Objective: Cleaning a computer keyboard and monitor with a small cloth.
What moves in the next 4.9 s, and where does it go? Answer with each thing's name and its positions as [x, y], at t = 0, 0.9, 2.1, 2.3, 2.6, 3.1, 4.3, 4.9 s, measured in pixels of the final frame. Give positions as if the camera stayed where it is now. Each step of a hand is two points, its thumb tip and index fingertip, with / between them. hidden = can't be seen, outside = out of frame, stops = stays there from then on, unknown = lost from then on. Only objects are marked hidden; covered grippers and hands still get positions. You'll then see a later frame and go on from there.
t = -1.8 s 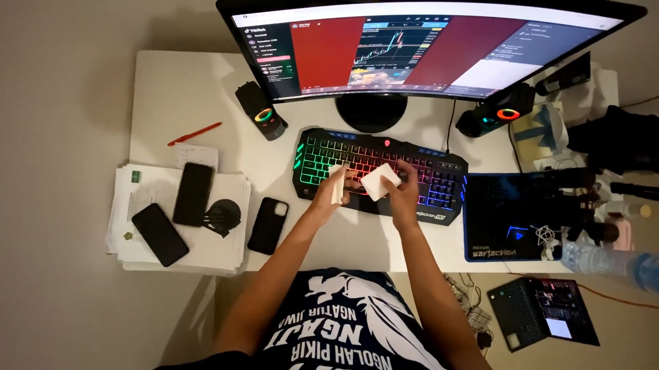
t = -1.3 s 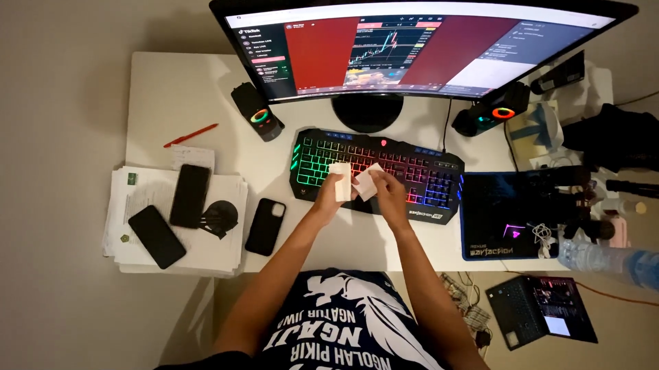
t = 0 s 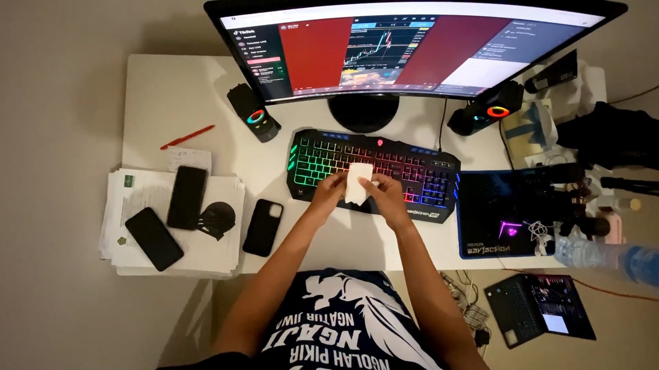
white folded tissue: [361, 178] [371, 176] [376, 175] [374, 176] [374, 177] [377, 179] [320, 111] [378, 118]
white folded tissue: [354, 191] [346, 191] [336, 195] [341, 197] [342, 199] [342, 198] [319, 184] [324, 187]
left hand: [347, 181]/[351, 175] [353, 169]/[352, 179] [335, 164]/[356, 180] [349, 174]/[359, 180] [355, 180]/[352, 176] [358, 181]/[355, 173] [325, 174]/[331, 174] [331, 183]/[334, 180]
right hand: [361, 180]/[359, 183] [378, 169]/[367, 176] [387, 189]/[376, 178] [377, 186]/[375, 181] [387, 168]/[381, 154] [376, 176]/[381, 172] [325, 114]/[330, 110] [384, 120]/[389, 118]

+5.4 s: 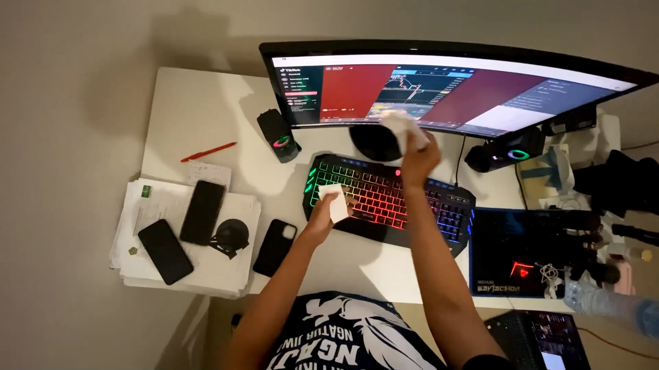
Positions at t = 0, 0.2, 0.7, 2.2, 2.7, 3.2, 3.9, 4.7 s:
white folded tissue: [404, 129] [411, 141] [362, 124] [343, 135] [411, 122] [346, 136] [382, 141] [434, 139]
white folded tissue: [335, 202] [335, 203] [335, 203] [337, 202] [328, 202] [334, 203] [341, 201] [354, 201]
left hand: [336, 194]/[348, 190] [336, 194]/[349, 193] [340, 187]/[341, 202] [350, 191]/[346, 201] [340, 191]/[335, 203] [348, 192]/[345, 201] [355, 192]/[350, 200] [368, 193]/[365, 200]
right hand: [412, 131]/[420, 129] [415, 147]/[423, 146] [369, 125]/[374, 122] [351, 139]/[354, 135] [417, 124]/[425, 121] [354, 141]/[355, 139] [391, 147]/[393, 143] [442, 144]/[444, 144]

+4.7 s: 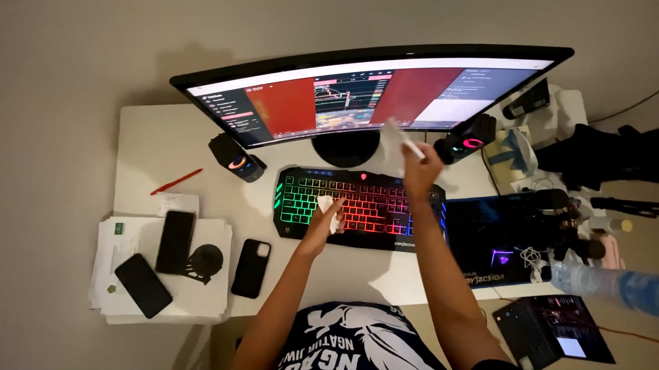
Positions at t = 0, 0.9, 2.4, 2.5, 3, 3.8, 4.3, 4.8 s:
white folded tissue: [398, 142] [406, 142] [319, 147] [305, 153] [357, 136] [357, 133] [306, 153] [344, 138]
white folded tissue: [329, 212] [337, 211] [308, 221] [306, 222] [313, 221] [310, 219] [311, 218] [305, 215]
left hand: [341, 202]/[341, 209] [351, 200]/[345, 210] [321, 210]/[316, 221] [319, 211]/[315, 220] [325, 210]/[321, 221] [322, 208]/[317, 219] [323, 209]/[317, 216] [316, 205]/[314, 213]
right hand: [406, 145]/[409, 145] [412, 148]/[415, 147] [315, 152]/[320, 153] [304, 160]/[308, 159] [366, 141]/[371, 143] [365, 137]/[369, 138] [313, 158]/[317, 158] [352, 141]/[354, 142]

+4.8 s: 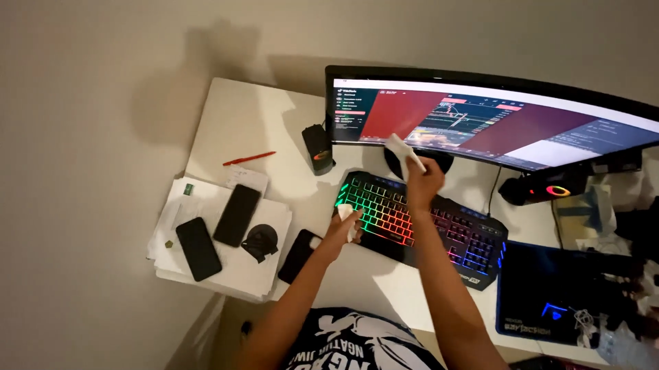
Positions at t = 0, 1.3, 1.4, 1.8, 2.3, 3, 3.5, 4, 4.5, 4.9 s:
white folded tissue: [404, 153] [382, 144] [408, 147] [398, 164] [439, 162] [458, 159] [419, 157] [468, 169] [423, 156] [422, 173]
white folded tissue: [347, 219] [354, 213] [357, 211] [372, 209] [371, 206] [379, 209] [390, 209] [389, 210] [380, 211] [378, 210]
left hand: [361, 212]/[355, 219] [369, 206]/[366, 213] [372, 205]/[367, 212] [388, 203]/[380, 213] [386, 200]/[383, 209] [396, 202]/[389, 208] [407, 204]/[401, 213] [406, 205]/[400, 212] [397, 205]/[391, 211] [394, 204]/[388, 212]
right hand: [411, 157]/[412, 159] [392, 147]/[396, 147] [415, 150]/[419, 152] [406, 168]/[408, 168] [447, 166]/[449, 169] [464, 166]/[466, 170] [426, 163]/[428, 161] [472, 176]/[475, 181] [431, 161]/[434, 162] [429, 180]/[432, 180]

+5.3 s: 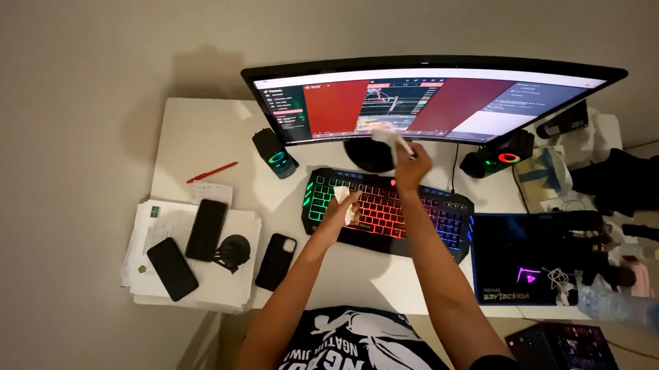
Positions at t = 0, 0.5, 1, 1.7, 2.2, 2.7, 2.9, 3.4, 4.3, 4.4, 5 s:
white folded tissue: [392, 141] [363, 154] [412, 150] [417, 149] [374, 142] [376, 152] [369, 145] [386, 153] [375, 144] [388, 142] [380, 146]
left hand: [359, 193]/[355, 201] [362, 192]/[358, 199] [362, 193]/[359, 200] [362, 194]/[358, 203] [362, 194]/[358, 201] [365, 193]/[359, 202] [362, 193]/[360, 200] [363, 194]/[360, 202] [367, 194]/[362, 201] [365, 194]/[361, 202] [370, 194]/[368, 201]
right hand: [399, 142]/[403, 143] [370, 158]/[372, 158] [419, 156]/[422, 159] [421, 156]/[426, 160] [382, 143]/[385, 143] [384, 158]/[386, 157] [376, 147]/[378, 145] [392, 156]/[395, 157] [382, 149]/[385, 150] [392, 144]/[394, 145] [387, 151]/[390, 151]

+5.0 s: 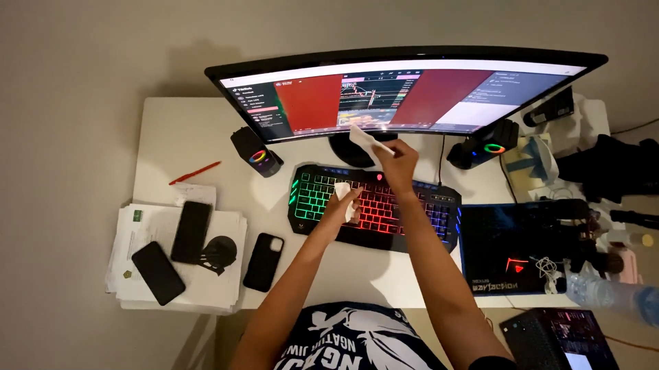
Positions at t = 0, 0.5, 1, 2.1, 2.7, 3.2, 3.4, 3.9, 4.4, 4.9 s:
white folded tissue: [368, 141] [423, 137] [413, 137] [446, 142] [357, 145] [381, 138] [340, 140] [408, 146] [332, 142] [384, 150]
white folded tissue: [345, 198] [344, 197] [351, 196] [348, 201] [329, 201] [325, 202] [316, 204] [321, 204] [312, 205] [319, 205]
left hand: [360, 190]/[358, 197] [358, 189]/[358, 194] [366, 188]/[360, 195] [363, 193]/[357, 199] [344, 192]/[340, 199] [340, 194]/[336, 202] [329, 195]/[325, 203] [334, 195]/[332, 203] [325, 194]/[321, 203] [332, 195]/[328, 205]
right hand: [376, 146]/[378, 146] [431, 141]/[434, 146] [420, 140]/[424, 144] [444, 148]/[447, 155] [353, 153]/[359, 155] [378, 141]/[383, 146] [336, 144]/[342, 147] [400, 149]/[405, 156] [329, 146]/[334, 148] [381, 150]/[386, 155]

